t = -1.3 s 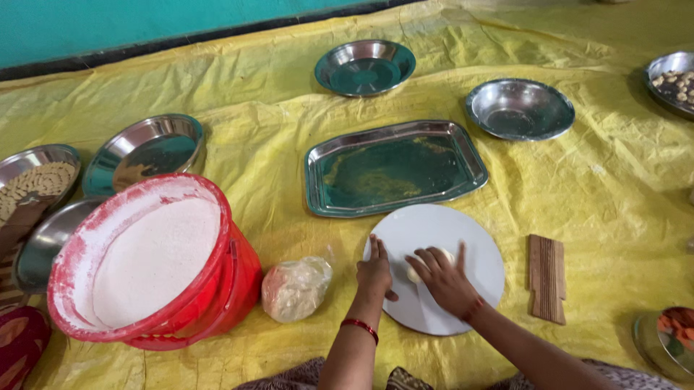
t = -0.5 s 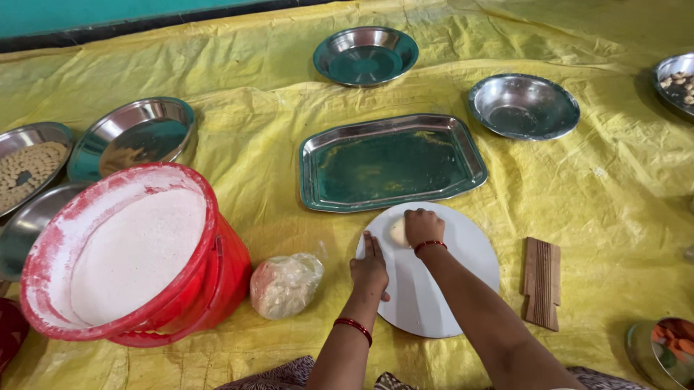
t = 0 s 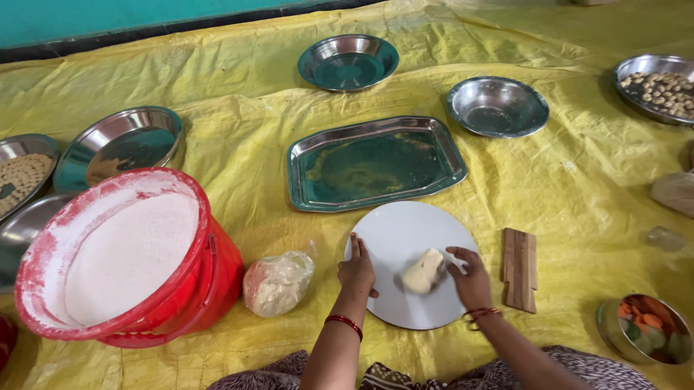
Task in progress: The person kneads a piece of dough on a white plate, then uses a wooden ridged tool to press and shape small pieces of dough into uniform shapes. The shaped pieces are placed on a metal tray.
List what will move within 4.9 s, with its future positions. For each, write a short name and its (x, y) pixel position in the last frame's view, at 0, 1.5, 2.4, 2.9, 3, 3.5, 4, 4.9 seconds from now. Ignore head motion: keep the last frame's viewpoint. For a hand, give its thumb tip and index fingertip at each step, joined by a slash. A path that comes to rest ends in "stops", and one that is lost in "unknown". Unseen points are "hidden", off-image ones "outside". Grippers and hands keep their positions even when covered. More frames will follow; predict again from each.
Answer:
round white plate: (412, 264) (412, 264) (412, 264) (414, 258) (410, 262) (394, 261) stops
large piece of dough: (423, 271) (403, 243) (399, 241) (404, 252) (404, 252) (380, 254) (400, 262) (419, 269)
left hand: (367, 297)/(354, 238) (368, 298)/(353, 241) (368, 293)/(352, 237) (371, 267)/(358, 257) (361, 275)/(337, 263) (358, 279)/(338, 244) (355, 291)/(348, 237) (360, 292)/(343, 239)
right hand: (449, 263)/(451, 247) (383, 226)/(396, 234) (386, 231)/(398, 228) (466, 244)/(456, 237) (471, 244)/(462, 239) (388, 268)/(374, 241) (379, 270)/(396, 247) (405, 268)/(424, 250)

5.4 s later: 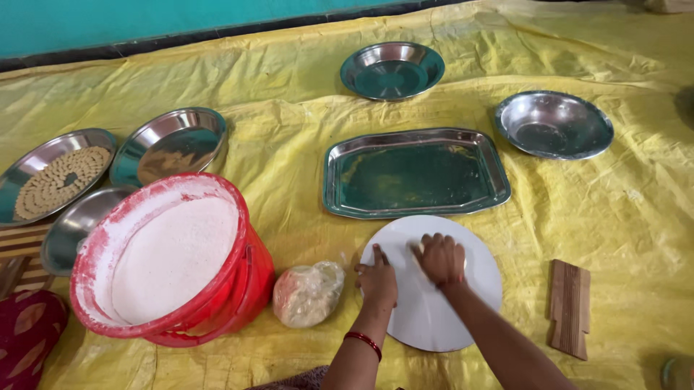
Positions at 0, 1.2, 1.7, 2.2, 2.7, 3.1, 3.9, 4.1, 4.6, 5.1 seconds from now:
large piece of dough: (439, 260) (438, 279) (418, 262) (461, 301) (432, 245) (447, 282) (440, 267) (465, 287) (426, 242) (457, 289)
right hand: (413, 250)/(426, 248) (444, 317)/(419, 281) (399, 257)/(413, 254) (448, 306)/(450, 295) (411, 234)/(425, 237) (455, 281)/(459, 265) (423, 286)/(427, 266) (474, 283)/(474, 281) (404, 231)/(418, 235) (464, 306)/(463, 296)

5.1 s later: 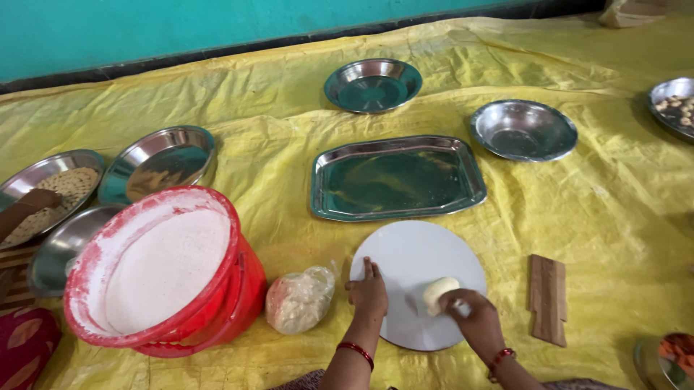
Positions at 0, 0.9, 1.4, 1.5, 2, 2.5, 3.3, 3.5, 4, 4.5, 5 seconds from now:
large piece of dough: (440, 295) (437, 282) (418, 237) (417, 233) (416, 296) (416, 262) (413, 262) (435, 282) (436, 289) (410, 256) (421, 311)
left hand: (377, 312)/(369, 262) (381, 314)/(371, 259) (380, 319)/(381, 263) (378, 316)/(379, 261) (382, 313)/(378, 261) (382, 317)/(377, 263) (381, 318)/(377, 262) (384, 311)/(374, 259) (375, 303)/(353, 258) (376, 315)/(373, 257) (371, 259)/(360, 254)
right hand: (447, 310)/(446, 301) (440, 290)/(434, 283) (393, 236)/(408, 238) (394, 232)/(409, 233) (409, 309)/(406, 281) (402, 292)/(403, 255) (410, 290)/(410, 265) (462, 276)/(453, 284) (427, 295)/(444, 270) (389, 252)/(407, 252) (413, 331)/(412, 299)

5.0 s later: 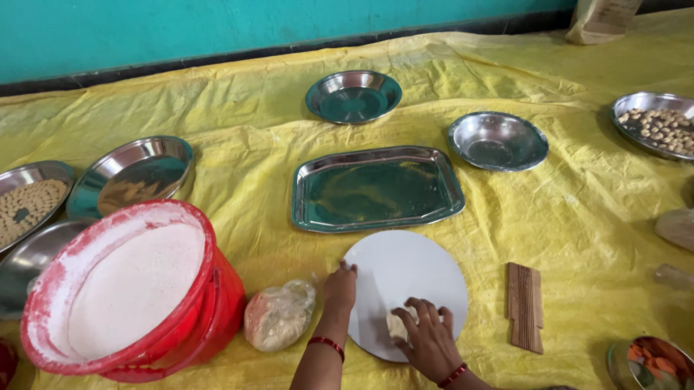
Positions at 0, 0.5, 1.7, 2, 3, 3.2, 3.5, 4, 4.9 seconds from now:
large piece of dough: (404, 323) (404, 289) (427, 302) (435, 290) (443, 307) (424, 303) (441, 327) (451, 311) (415, 312)
left hand: (355, 270)/(344, 264) (382, 263)/(381, 257) (424, 267)/(374, 235) (452, 311)/(404, 251) (462, 343)/(442, 321) (449, 330)/(427, 281) (460, 333)/(459, 313) (464, 340)/(442, 274) (382, 254)/(389, 224)
right hand: (397, 344)/(396, 311) (400, 272)/(406, 276) (439, 265)/(415, 269) (471, 243)/(448, 272) (471, 238)/(462, 277) (480, 245)/(420, 256) (462, 311)/(416, 267) (492, 247)/(466, 279) (429, 280)/(416, 236)

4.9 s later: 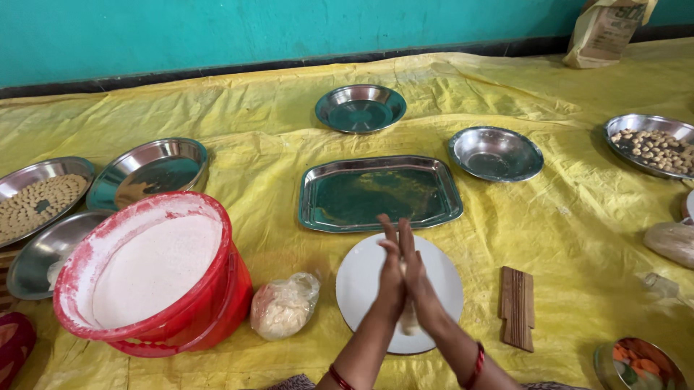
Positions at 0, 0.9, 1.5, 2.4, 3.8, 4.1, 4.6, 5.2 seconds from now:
large piece of dough: (407, 295) (399, 272) (388, 286) (375, 310) (357, 303) (363, 301) (360, 307) (360, 307)
ridged wooden board: (517, 308) (517, 308) (517, 308) (517, 308) (532, 278) (515, 299) (437, 300) (437, 300)
left hand: (378, 242)/(386, 218) (374, 246)/(377, 228) (365, 236)/(356, 222) (345, 243)/(337, 230) (396, 309)/(381, 273) (374, 296)/(372, 274) outside outside
right hand: (420, 263)/(410, 227) (420, 252)/(392, 239) (411, 291)/(389, 265) (393, 287)/(374, 273) (529, 296)/(547, 288) (519, 310)/(522, 303) (457, 337)/(470, 313) (427, 363)/(426, 355)

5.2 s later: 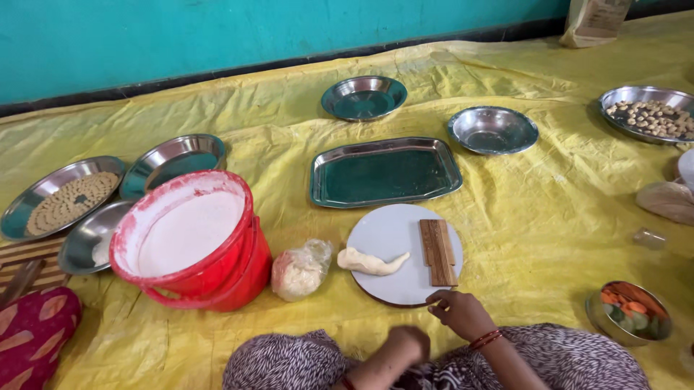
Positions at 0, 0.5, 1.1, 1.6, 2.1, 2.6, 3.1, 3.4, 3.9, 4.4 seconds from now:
ridged wooden board: (438, 252) (430, 259) (433, 259) (433, 259) (433, 259) (436, 262) (423, 264) stops
left hand: (418, 358)/(416, 353) (404, 277)/(398, 256) (410, 251)/(412, 255) (413, 262)/(413, 269) (415, 263)/(411, 272) (402, 247)/(407, 256) (398, 244)/(406, 251) (400, 244)/(408, 249) (410, 257)/(412, 246) (416, 264)/(414, 240)
right hand: (431, 308)/(430, 303) (423, 272)/(425, 244) (417, 261)/(414, 239) (418, 261)/(412, 252) (418, 263)/(419, 262) (441, 246)/(443, 245) (448, 246)/(455, 248) (427, 252)/(431, 244) (417, 262)/(407, 246) (421, 266)/(410, 254)

